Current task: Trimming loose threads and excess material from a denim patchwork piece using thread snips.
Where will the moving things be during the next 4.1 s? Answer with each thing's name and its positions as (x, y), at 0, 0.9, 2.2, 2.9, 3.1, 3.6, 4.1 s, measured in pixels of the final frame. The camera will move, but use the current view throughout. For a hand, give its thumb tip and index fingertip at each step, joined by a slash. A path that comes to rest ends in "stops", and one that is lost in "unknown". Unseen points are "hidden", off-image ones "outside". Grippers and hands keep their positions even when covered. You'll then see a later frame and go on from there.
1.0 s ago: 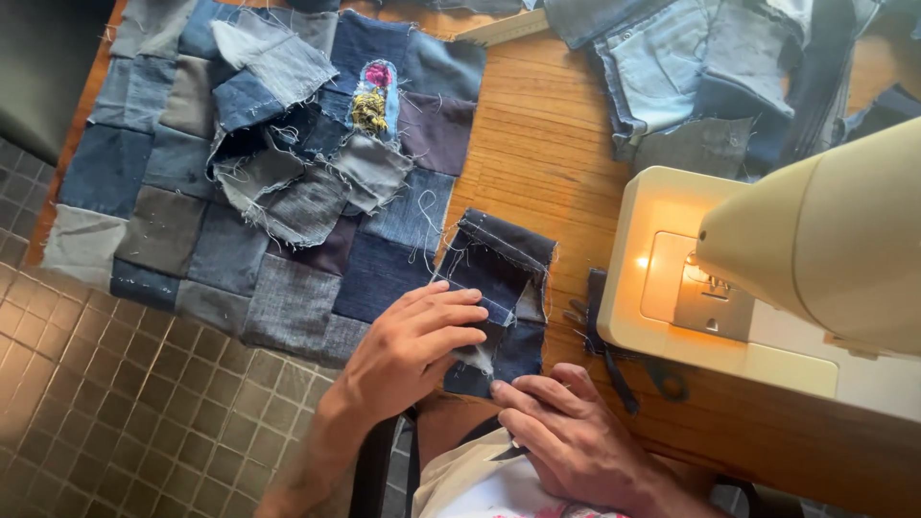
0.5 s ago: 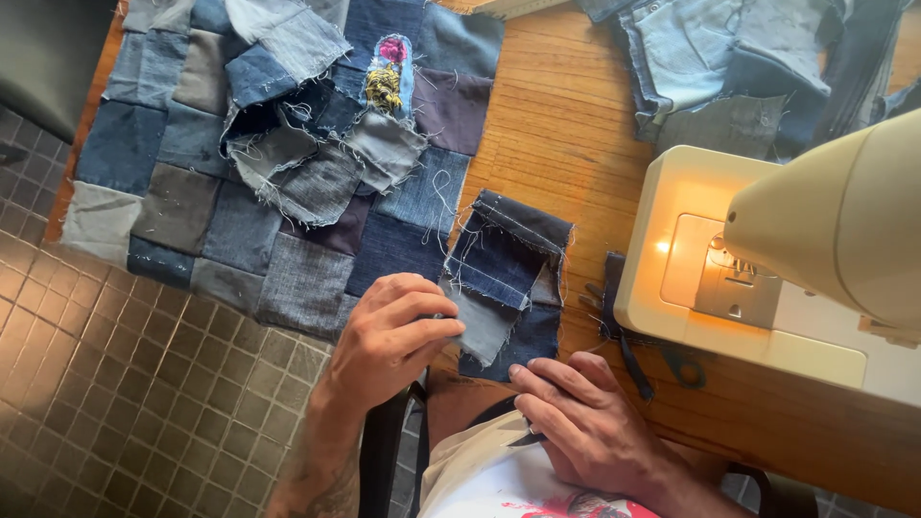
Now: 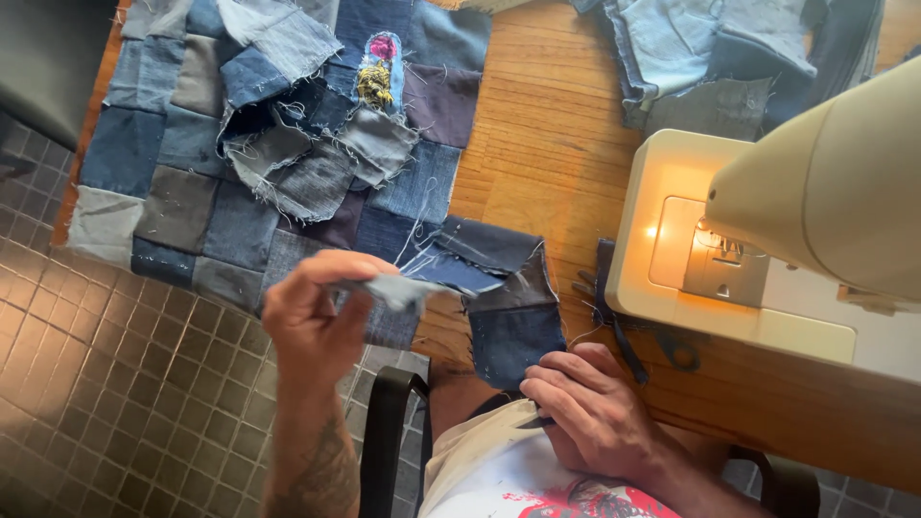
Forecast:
denim patchwork strip: (489, 295) (406, 297) (442, 307) (488, 299) (490, 297) (507, 298) (508, 298)
thread snips: (538, 422) (543, 341) (433, 346) (521, 325) (541, 322) (565, 317) (566, 321)
left hand: (378, 288)/(369, 275) (245, 259)/(241, 232) (345, 364)/(323, 377) (475, 347)/(471, 332) (494, 355)/(487, 345) (477, 364)/(519, 365) (471, 370)/(522, 366)
right hand: (547, 398)/(524, 387) (547, 348)/(549, 325) (447, 365)/(422, 332) (492, 325)/(483, 337) (523, 330)/(509, 328) (540, 329)/(530, 333) (540, 336)/(530, 336)

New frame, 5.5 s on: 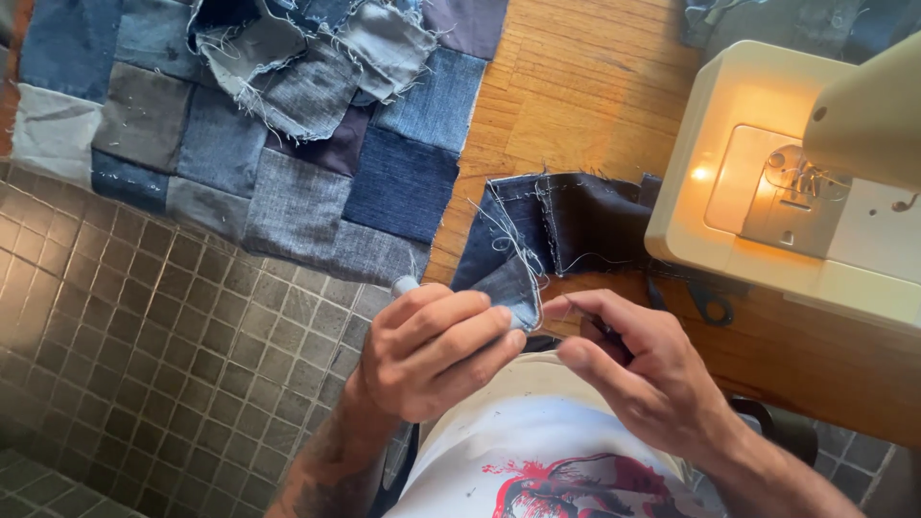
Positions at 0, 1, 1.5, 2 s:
denim patchwork strip: (525, 242) (540, 226) stops
thread snips: (604, 331) (602, 276) (595, 292) (592, 290)
left hand: (511, 346)/(521, 340) (504, 287)/(495, 290) (508, 320)/(501, 324) (483, 305)/(492, 266)
right hand: (566, 330)/(547, 319) (557, 283)/(558, 293) (542, 291)/(575, 315) (543, 286)/(575, 318)

